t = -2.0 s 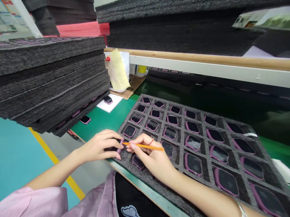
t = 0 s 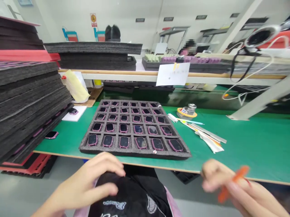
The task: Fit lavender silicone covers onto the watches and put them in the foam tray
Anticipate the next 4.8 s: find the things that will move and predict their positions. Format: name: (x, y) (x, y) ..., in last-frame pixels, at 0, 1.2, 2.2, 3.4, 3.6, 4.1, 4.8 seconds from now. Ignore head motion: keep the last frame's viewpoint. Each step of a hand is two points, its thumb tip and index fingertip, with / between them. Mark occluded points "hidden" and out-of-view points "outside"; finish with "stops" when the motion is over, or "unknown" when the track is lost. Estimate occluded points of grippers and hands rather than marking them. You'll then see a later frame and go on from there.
orange stick tool: (233, 184) (185, 134) hidden (196, 134) stops
gray foam tray of watches: (131, 127) (133, 123) (132, 129) (126, 119) (124, 115) (123, 110) (124, 110)
left hand: (120, 177)/(126, 168) (129, 153)/(135, 146) (145, 119)/(147, 120) (114, 148)/(132, 138) (108, 134)/(129, 124) (133, 119)/(130, 120) (135, 118)/(134, 118)
right hand: (216, 173)/(201, 175) (185, 137)/(178, 136) (160, 112)/(159, 110) (155, 145)/(146, 130) (150, 136)/(142, 121) (160, 124)/(152, 120) (145, 123)/(141, 119)

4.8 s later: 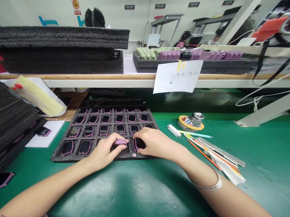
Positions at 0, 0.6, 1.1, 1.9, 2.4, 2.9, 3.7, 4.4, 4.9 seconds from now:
stack of lavender watches: (135, 144) (128, 142) (143, 147) (147, 150) (144, 153) (147, 154) (146, 153) (147, 151) (147, 150)
left hand: (126, 145)/(124, 143) (125, 123)/(143, 135) (115, 136)/(114, 140) (119, 144)/(114, 147) (137, 127)/(152, 142) (142, 135)/(147, 138) (156, 172)/(155, 152) (147, 157)/(150, 140) (147, 157)/(142, 132)
right hand: (140, 147)/(134, 139) (133, 147)/(126, 130) (134, 151)/(140, 124) (136, 154)/(147, 126) (137, 156)/(148, 129) (135, 159)/(148, 126) (135, 160)/(139, 136) (138, 154)/(143, 130) (138, 154)/(146, 127)

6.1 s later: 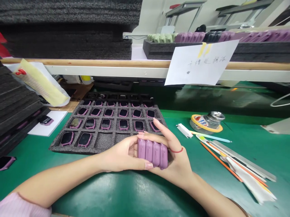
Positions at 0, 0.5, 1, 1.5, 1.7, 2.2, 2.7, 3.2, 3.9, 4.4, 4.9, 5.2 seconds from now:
stack of lavender watches: (152, 153) (152, 152) (152, 153) (151, 155) (150, 156) (151, 155) (146, 156) (145, 159) (153, 154) (151, 153) (153, 149) (153, 149)
left hand: (157, 168)/(156, 147) (158, 179)/(157, 150) (159, 180)/(159, 152) (156, 184)/(163, 156) (154, 190)/(160, 158) (144, 193)/(157, 156) (170, 181)/(161, 155) (163, 176)/(160, 151) (167, 177)/(167, 151) (164, 179)/(164, 158) (145, 164)/(155, 145) (135, 161)/(155, 145)
right hand: (138, 159)/(151, 123) (137, 161)/(149, 125) (138, 162)/(148, 129) (138, 162)/(144, 134) (136, 163)/(146, 130) (135, 162)/(153, 120) (134, 170)/(151, 128) (160, 133)/(140, 125) (139, 159)/(152, 124) (137, 161)/(154, 122) (138, 156)/(157, 117) (137, 156)/(158, 116)

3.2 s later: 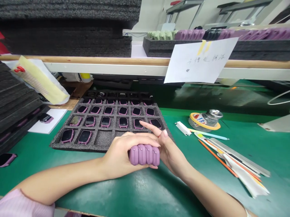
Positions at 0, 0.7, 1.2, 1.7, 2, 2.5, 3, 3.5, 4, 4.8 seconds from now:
stack of lavender watches: (144, 155) (152, 150) (150, 149) (152, 145) (152, 146) (151, 147) (148, 151) (144, 157) (145, 151) (145, 151)
left hand: (162, 171)/(159, 148) (165, 172)/(165, 147) (163, 174)/(163, 154) (144, 160)/(154, 142) (134, 157)/(154, 142) (153, 147)/(148, 149) (157, 159)/(154, 155) (165, 175)/(160, 159) (155, 164)/(154, 150) (156, 164)/(155, 149)
right hand: (159, 130)/(140, 122) (139, 155)/(151, 121) (137, 157)/(153, 119) (138, 152)/(156, 114) (136, 153)/(157, 113) (135, 152)/(154, 114) (136, 155)/(151, 120) (138, 160)/(149, 134) (139, 154)/(137, 138) (142, 155)/(135, 138)

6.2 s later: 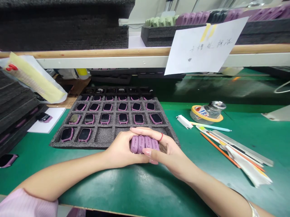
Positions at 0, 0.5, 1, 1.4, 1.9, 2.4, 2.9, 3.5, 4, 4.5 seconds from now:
stack of lavender watches: (145, 145) (144, 145) (144, 146) (145, 150) (144, 149) (144, 151) (143, 150) (141, 144) (138, 139) (138, 140)
left hand: (158, 163)/(154, 143) (156, 162)/(153, 142) (155, 161)/(153, 140) (160, 166)/(159, 144) (156, 160)/(153, 141) (157, 160)/(155, 144) (156, 163)/(151, 143) (152, 158)/(145, 110) (153, 153)/(149, 127) (153, 153)/(149, 135)
right hand: (140, 150)/(133, 131) (138, 153)/(131, 132) (134, 162)/(132, 133) (151, 155)/(142, 124) (155, 144)/(139, 128) (149, 152)/(139, 131) (148, 153)/(139, 130) (142, 150)/(141, 133) (143, 149)/(147, 132) (150, 141)/(150, 143)

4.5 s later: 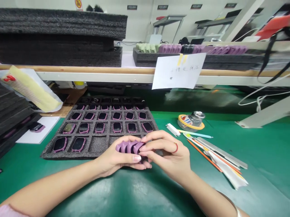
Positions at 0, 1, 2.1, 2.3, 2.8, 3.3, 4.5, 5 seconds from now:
small folded white cloth: (173, 130) (206, 112) (150, 151) (149, 150) (151, 147) (149, 154) (177, 142) (177, 142)
white toothbrush with cloth-wrapped handle: (227, 171) (227, 171) (227, 171) (227, 171) (227, 171) (227, 171) (227, 171) (218, 161)
left hand: (144, 160)/(141, 143) (140, 153)/(135, 140) (142, 159)/(138, 144) (141, 159)/(138, 144) (142, 162)/(138, 147) (140, 160)/(138, 146) (141, 154)/(135, 143) (142, 157)/(135, 144)
right hand: (142, 149)/(141, 151) (197, 111)/(200, 112) (146, 147)/(144, 149) (145, 148)/(143, 150) (146, 147)/(144, 148) (145, 149)/(143, 149) (209, 136)/(201, 137) (199, 141)/(201, 142)

